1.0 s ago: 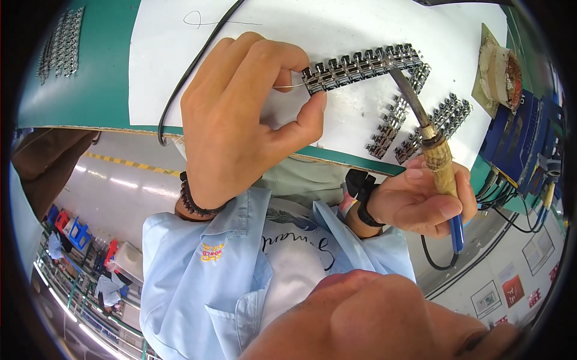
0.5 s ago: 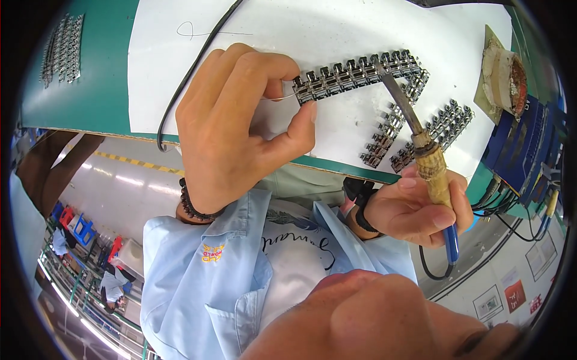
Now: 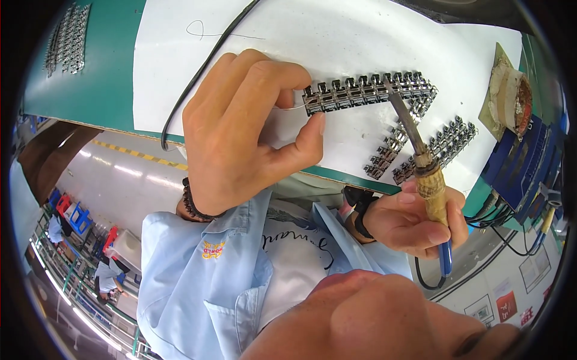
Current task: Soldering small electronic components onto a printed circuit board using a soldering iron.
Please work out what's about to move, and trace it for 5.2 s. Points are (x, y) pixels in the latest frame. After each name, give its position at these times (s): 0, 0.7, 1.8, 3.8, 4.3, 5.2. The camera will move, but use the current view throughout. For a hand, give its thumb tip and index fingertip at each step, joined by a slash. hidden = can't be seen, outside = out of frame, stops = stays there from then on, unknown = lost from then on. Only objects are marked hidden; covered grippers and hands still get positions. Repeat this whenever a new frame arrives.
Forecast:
soldering iron with blue and tan handle: (429, 178) (429, 177) (427, 177) (451, 184) stops
right hand: (440, 246)/(455, 198) (443, 244)/(457, 201) (430, 241)/(462, 206) (446, 259)/(461, 222) stops

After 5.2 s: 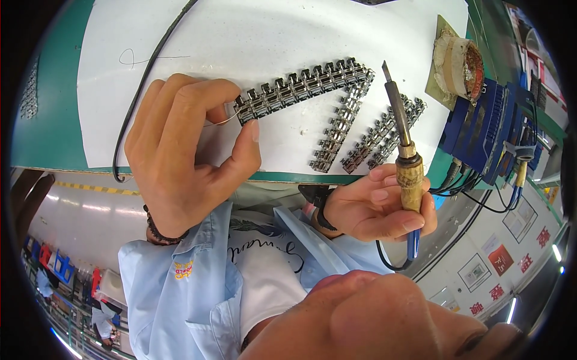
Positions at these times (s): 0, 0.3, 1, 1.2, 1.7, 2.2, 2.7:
narrow circuit board strip with metal connectors: (303, 89) (303, 89) (305, 90) (306, 90) (285, 81) (154, 108) hidden
soldering iron with blue and tan handle: (408, 163) (409, 162) (409, 163) (410, 163) (414, 157) (417, 161) (413, 146)
thin silver solder wire: (219, 123) (220, 123) (222, 125) (224, 125) (229, 134) hidden hidden
left hand: (236, 122)/(231, 94) (238, 122)/(233, 93) (239, 122)/(234, 94) (240, 123)/(235, 95) (246, 123)/(238, 103) (162, 163)/(123, 143) unknown
right hand: (416, 240)/(425, 199) (416, 237)/(427, 197) (418, 234)/(428, 197) (419, 232)/(430, 195) (427, 209)/(434, 178) (425, 199)/(431, 170) (417, 185)/(427, 159)

